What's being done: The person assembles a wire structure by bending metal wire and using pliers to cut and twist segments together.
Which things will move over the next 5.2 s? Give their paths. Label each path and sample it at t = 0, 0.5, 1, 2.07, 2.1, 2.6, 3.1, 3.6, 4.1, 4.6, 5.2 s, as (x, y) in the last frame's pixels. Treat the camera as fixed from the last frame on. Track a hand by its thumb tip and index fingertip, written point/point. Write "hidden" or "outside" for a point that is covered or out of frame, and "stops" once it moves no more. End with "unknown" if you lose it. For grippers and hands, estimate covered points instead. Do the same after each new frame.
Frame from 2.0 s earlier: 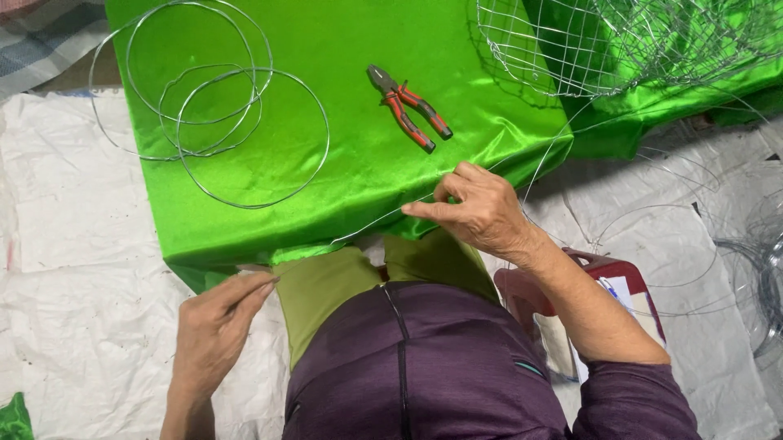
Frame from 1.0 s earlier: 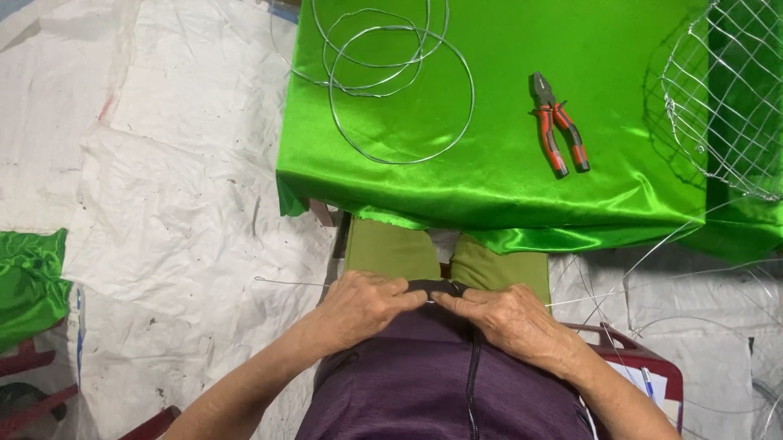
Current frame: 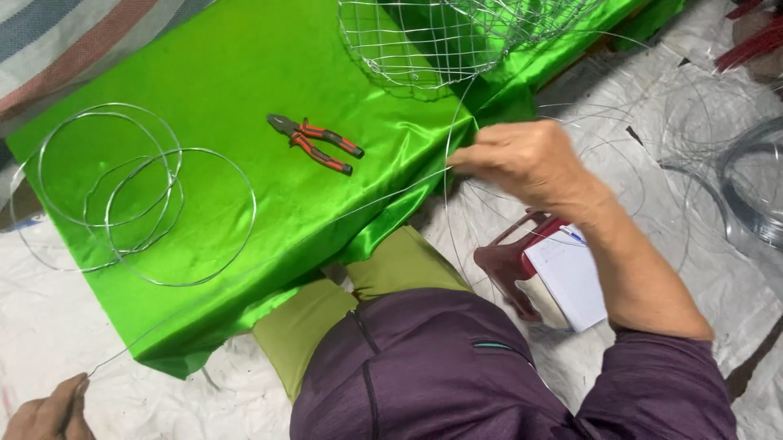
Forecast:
long straight metal wire: (355, 210) (358, 225) (360, 278) (384, 202) (385, 191) (403, 127) (321, 262) (350, 253) (322, 177) (292, 184) (337, 110)
round wire ring: (181, 218) (181, 218) (181, 218) (181, 218) (181, 218) (181, 218) (181, 218) (181, 218) (181, 218) (228, 260) (190, 252)
left hand: (83, 386)/(83, 376) (252, 322)/(255, 307) (329, 302)/(344, 282) (233, 278)/(246, 267) (219, 276)/(229, 269) (134, 288)/(135, 287) (297, 283)/(304, 279) (352, 278)/(354, 258) (162, 322)/(139, 329) (164, 305)/(154, 301) (101, 312)/(106, 298)
right hand: (455, 171)/(455, 161) (460, 177)/(454, 159) (386, 258)/(368, 263) (519, 159)/(518, 158) (533, 149)/(536, 146) unknown

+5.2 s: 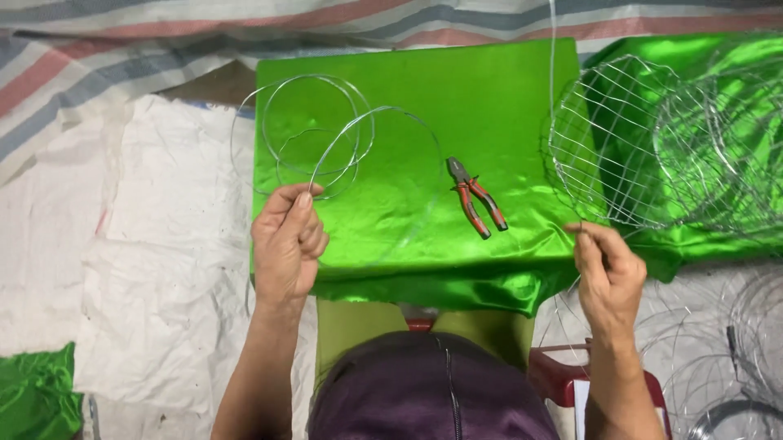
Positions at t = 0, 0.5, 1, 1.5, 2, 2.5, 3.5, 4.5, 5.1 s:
long straight metal wire: (554, 153) (540, 132) (609, 139) (638, 168) (518, 209) (544, 178) (491, 190) (465, 154) (465, 154)
round wire ring: (371, 189) (498, 243) (507, 237) (506, 215) (501, 268) (503, 251) (436, 243) (444, 283) (455, 270)
left hand: (306, 197)/(315, 189) (404, 212)/(418, 204) (409, 196)/(426, 186) (394, 208)/(407, 191) (482, 186)/(490, 187) (453, 184)/(461, 192) (362, 228)/(376, 233) (406, 233)/(412, 233) (421, 228)/(424, 232)
right hand: (582, 236)/(571, 227) (546, 189)/(546, 174) (577, 183)/(568, 163) (604, 183)/(596, 154) (547, 210)/(534, 189) (588, 194)/(604, 147) (525, 153)/(533, 128) (459, 217)/(454, 218) (487, 219)/(492, 198)

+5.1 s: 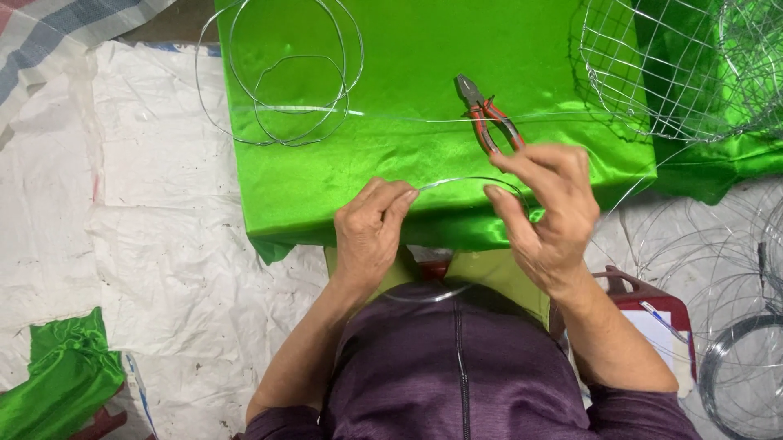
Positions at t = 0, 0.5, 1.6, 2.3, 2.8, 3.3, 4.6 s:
round wire ring: (455, 238) (479, 226) (510, 239) (513, 246) (519, 254) (439, 207) (379, 160)
red-handled pliers: (487, 117) (487, 117) (487, 117) (487, 117) (487, 117) (487, 117) (495, 189)
left hand: (412, 194)/(416, 197) (420, 197)/(424, 202) (436, 200)/(442, 205) (446, 210)/(450, 218) (448, 213)/(453, 220) (419, 213)/(418, 207) (427, 207)/(432, 208)
right hand: (488, 180)/(494, 154) (443, 190)/(442, 186) (454, 197)/(457, 197) (458, 198)/(446, 201) (468, 199)/(450, 208) (449, 231)/(438, 226) (496, 215)/(492, 192)

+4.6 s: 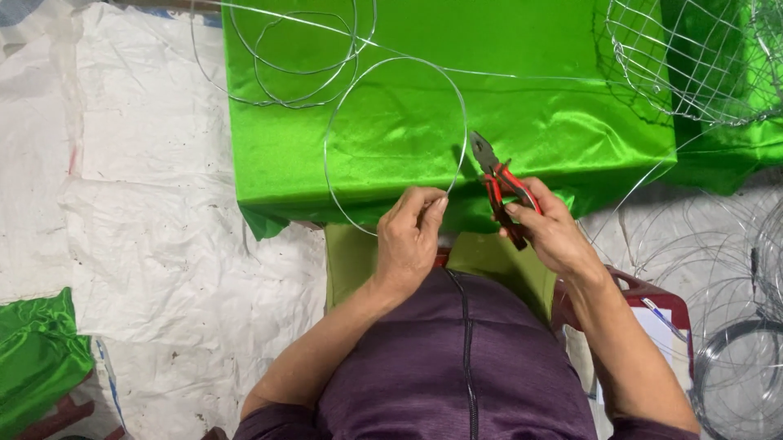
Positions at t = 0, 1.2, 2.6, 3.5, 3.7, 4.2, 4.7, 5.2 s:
long straight metal wire: (459, 70) (459, 70) (459, 70) (459, 70) (459, 70) (483, 119) (483, 166) (499, 171)
round wire ring: (395, 148) (400, 156) (414, 159) (414, 155) (415, 142) (422, 131) (414, 127) (414, 127)
red-handled pliers: (504, 186) (497, 232) (502, 240) (529, 126) (525, 128) (531, 137) stops
left hand: (442, 198)/(446, 200) (458, 208)/(469, 203) (469, 216)/(475, 217) (441, 223)/(448, 226) (427, 216)/(438, 216) (420, 201)/(424, 196) (431, 171)/(442, 160) (433, 163)/(447, 162)
right hand: (505, 212)/(501, 189) (496, 257)/(505, 245) (504, 268)/(502, 256) (528, 154)/(545, 139) (528, 157)/(546, 139) (548, 122)/(545, 121) (530, 141)/(520, 134) (540, 153)/(534, 151)

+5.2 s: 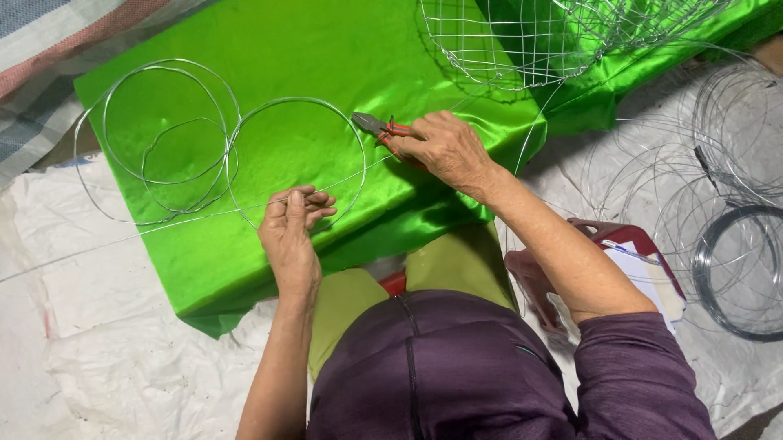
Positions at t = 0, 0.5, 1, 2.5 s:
long straight metal wire: (343, 180) (369, 144) (299, 209) (135, 297)
left hand: (292, 194)/(309, 188) (312, 192)/(320, 181) (319, 193)/(328, 189) (264, 189)/(274, 174)
right hand: (401, 145)/(396, 145) (422, 84)/(420, 86) (498, 163)/(509, 157) (405, 228)/(392, 222)

